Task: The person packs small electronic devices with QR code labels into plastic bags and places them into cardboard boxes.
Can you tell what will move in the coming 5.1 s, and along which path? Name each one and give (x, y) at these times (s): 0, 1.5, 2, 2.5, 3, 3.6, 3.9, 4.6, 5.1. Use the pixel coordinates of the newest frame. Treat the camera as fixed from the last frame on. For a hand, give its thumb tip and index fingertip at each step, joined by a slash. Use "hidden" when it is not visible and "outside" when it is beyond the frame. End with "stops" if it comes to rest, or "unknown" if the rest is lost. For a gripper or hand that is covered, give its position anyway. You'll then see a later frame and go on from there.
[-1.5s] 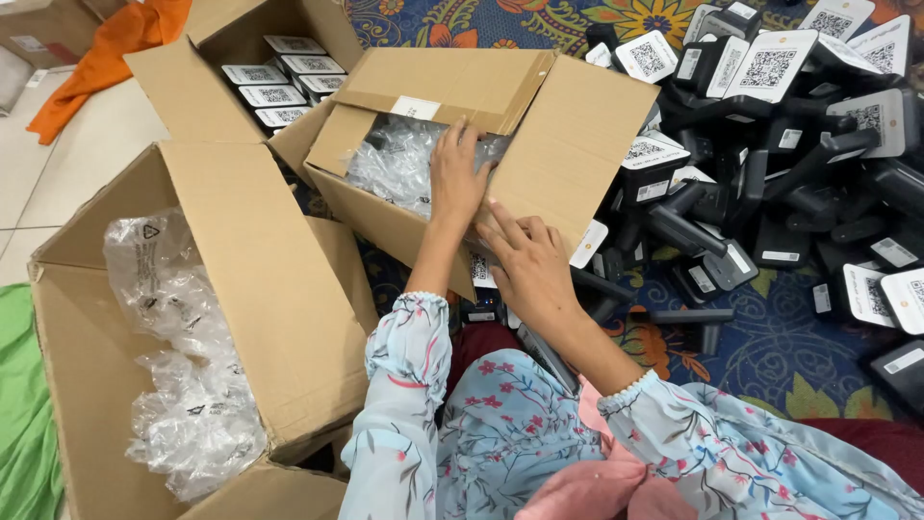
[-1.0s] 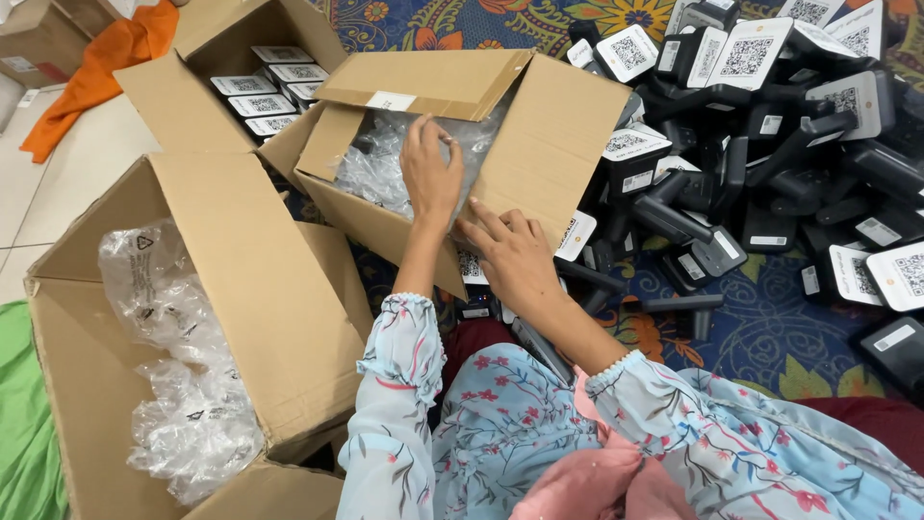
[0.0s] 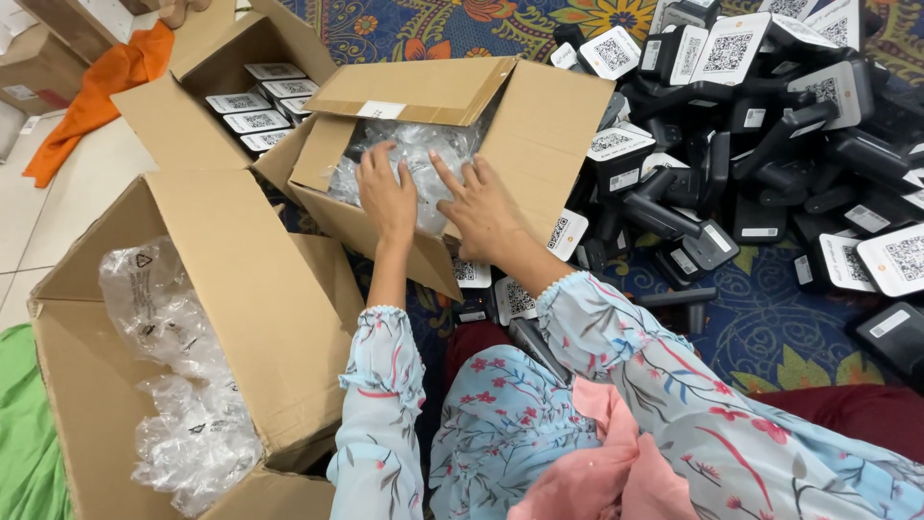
clear plastic bag: (419, 166) (665, 331) (641, 337) (695, 350) (733, 377) (729, 373) (738, 366) (663, 396) (560, 352)
black device with QR label: (895, 337) (895, 337) (895, 337) (895, 337) (895, 337) (887, 382) (816, 358) (808, 381) (714, 388)
small cardboard box of plastic bags: (430, 162) (414, 195) stops
left hand: (401, 164)/(394, 148) (625, 321)/(645, 310) (541, 292)/(547, 292) (730, 368)/(700, 325) (699, 388)/(730, 378) (743, 390)/(784, 353) (714, 377)/(744, 341) (673, 356)/(694, 321) (636, 363)/(660, 324)
right hand: (470, 247)/(440, 201) (680, 349)/(697, 312) (758, 350)/(752, 357) (741, 339)/(740, 352) (764, 344)/(765, 349) (825, 367)/(855, 328) (749, 375)/(747, 323) (852, 461)/(903, 407) (745, 387)/(746, 378)

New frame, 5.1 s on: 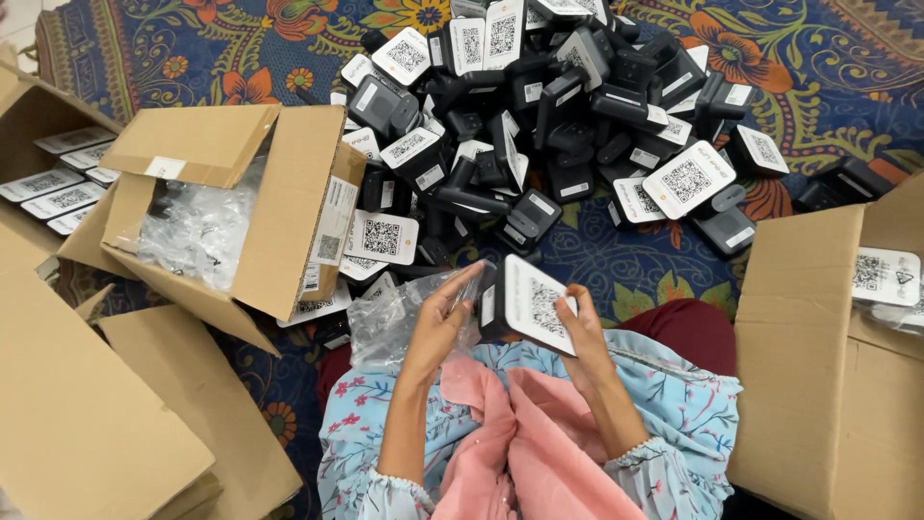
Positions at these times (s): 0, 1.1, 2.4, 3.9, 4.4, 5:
clear plastic bag: (404, 318) (432, 298) (484, 305) (495, 315) (500, 322) (504, 306)
black device with QR label: (531, 305) (508, 310) (488, 319) (495, 323) (500, 325) (504, 303)
left hand: (472, 306)/(482, 266) (463, 319)/(483, 268) (477, 316)/(467, 273) (483, 300)/(483, 298) (508, 324)/(500, 296) (472, 282)/(464, 287)
right hand: (561, 297)/(562, 290) (542, 307)/(559, 293) (493, 323)/(487, 308) (507, 304)/(504, 294) (505, 305)/(501, 305) (524, 297)/(530, 294)

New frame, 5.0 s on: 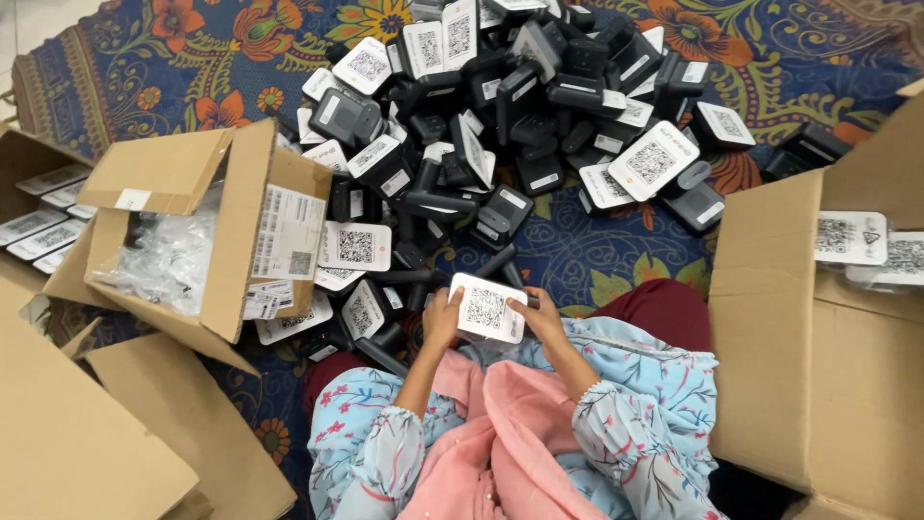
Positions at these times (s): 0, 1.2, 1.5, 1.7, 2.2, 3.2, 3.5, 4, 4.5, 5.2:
clear plastic bag: (488, 312) (837, 333) (828, 330) (854, 333) (871, 325) stops
black device with QR label: (488, 309) (838, 330) (829, 328) (854, 330) (872, 322) stops
clear plastic bag: hidden hidden hidden hidden hidden (175, 234) (163, 237) (179, 238) (210, 211) (444, 261)
small cardboard box of plastic bags: (199, 235) (199, 235) (199, 235) (199, 235) (199, 235) (162, 236) (173, 227) (185, 224) (192, 233) (195, 246)
left hand: (460, 288)/(453, 293) (799, 323)/(809, 329) (801, 332)/(803, 334) (803, 300)/(802, 283) (537, 229)/(537, 208) (177, 228)/(137, 215) (141, 241)/(140, 239) (132, 275)/(137, 263) (205, 249)/(202, 238) (428, 293)/(394, 261)
right hand: (512, 299)/(519, 294) (828, 349)/(878, 357) (818, 342)/(865, 359) (803, 319)/(832, 345) (560, 224)/(565, 207) (203, 305)/(191, 254) (192, 293)/(192, 242) (198, 285)/(215, 258) (193, 218)/(206, 239) (468, 260)/(467, 271)

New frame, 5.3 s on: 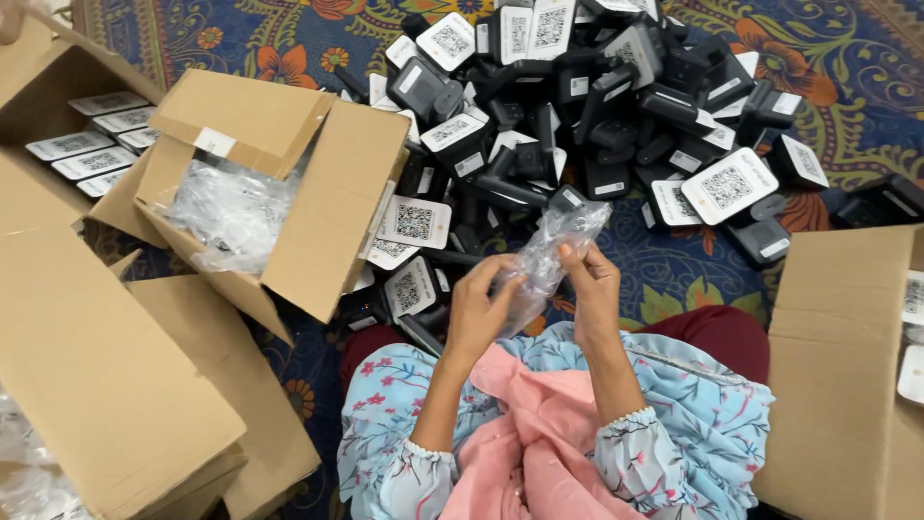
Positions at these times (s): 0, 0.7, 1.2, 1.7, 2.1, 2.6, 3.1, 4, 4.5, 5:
clear plastic bag: (549, 260) (546, 267) (518, 277) (557, 275) (550, 285) (503, 252) (530, 253) (507, 304) (589, 259) (684, 263)
black device with QR label: (881, 205) (881, 205) (881, 205) (881, 205) (881, 205) (881, 205) (881, 205) (881, 205) (881, 205) (813, 225)
left hand: (525, 280)/(509, 261) (528, 296)/(516, 259) (472, 250)/(478, 250) (500, 268)/(495, 272) (520, 285)/(525, 281) (445, 265)/(461, 261) (520, 278)/(483, 246) (524, 297)/(534, 278) (596, 264)/(616, 235) (693, 257)/(712, 235)
right hand: (565, 248)/(559, 258) (560, 264)/(563, 251) (551, 278)/(568, 266) (618, 248)/(602, 244) (617, 246)/(594, 244) (556, 264)/(542, 275) (587, 258)/(570, 273) (563, 284)/(564, 272) (678, 237)/(672, 235) (851, 216)/(801, 221)

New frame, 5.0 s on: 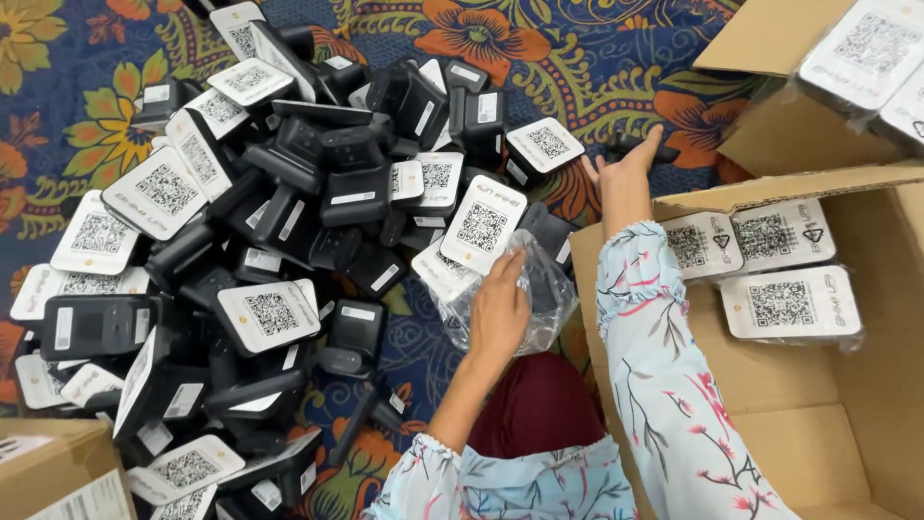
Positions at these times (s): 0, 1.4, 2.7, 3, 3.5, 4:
clear plastic bag: (508, 300) outside (330, 476) (362, 416) (370, 431) (385, 433)
black device with QR label: (632, 147) (360, 490) (350, 493) (373, 449) (377, 450) (387, 436)
left hand: (513, 289)/(521, 252) (282, 512)/(270, 475) (276, 487)/(269, 451) (323, 433)/(273, 409) (358, 403)/(348, 399) (376, 453)/(360, 426)
right hand: (662, 121)/(624, 139) (415, 419)/(408, 418) (368, 452)/(353, 438) (383, 421)/(395, 354) (366, 419)/(357, 405) (385, 380)/(387, 376)

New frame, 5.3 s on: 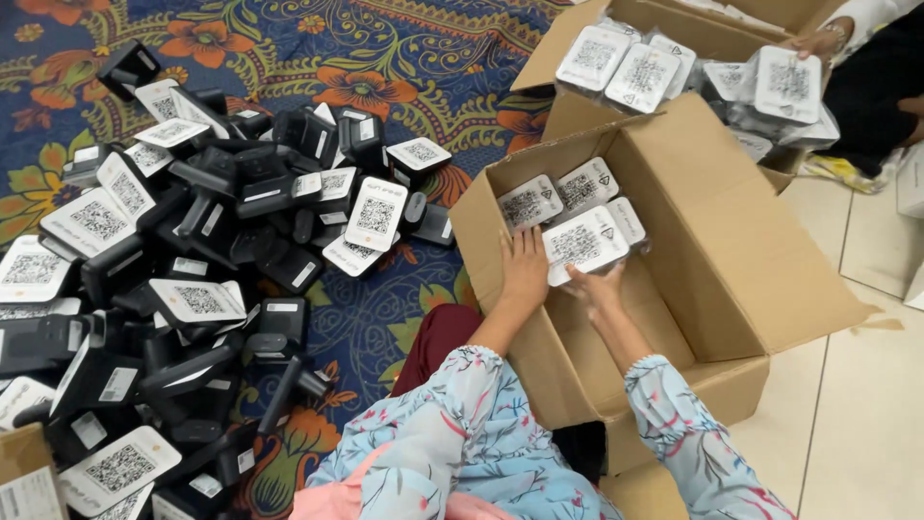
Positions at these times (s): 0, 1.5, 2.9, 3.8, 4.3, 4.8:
clear plastic bag: (583, 247) hidden (427, 318) stops
black device with QR label: (583, 244) hidden (426, 316) stops
clear plastic bag: outside outside (261, 398) (200, 408) (192, 416) (223, 468)
left hand: (540, 263)/(529, 224) outside (217, 478)/(83, 462) (171, 460)/(194, 434) (211, 470)/(146, 451) outside/(205, 475)
right hand: (568, 270)/(606, 248) outside (242, 380)/(238, 374) (173, 480)/(164, 419) (196, 506)/(158, 468) (243, 415)/(239, 414)

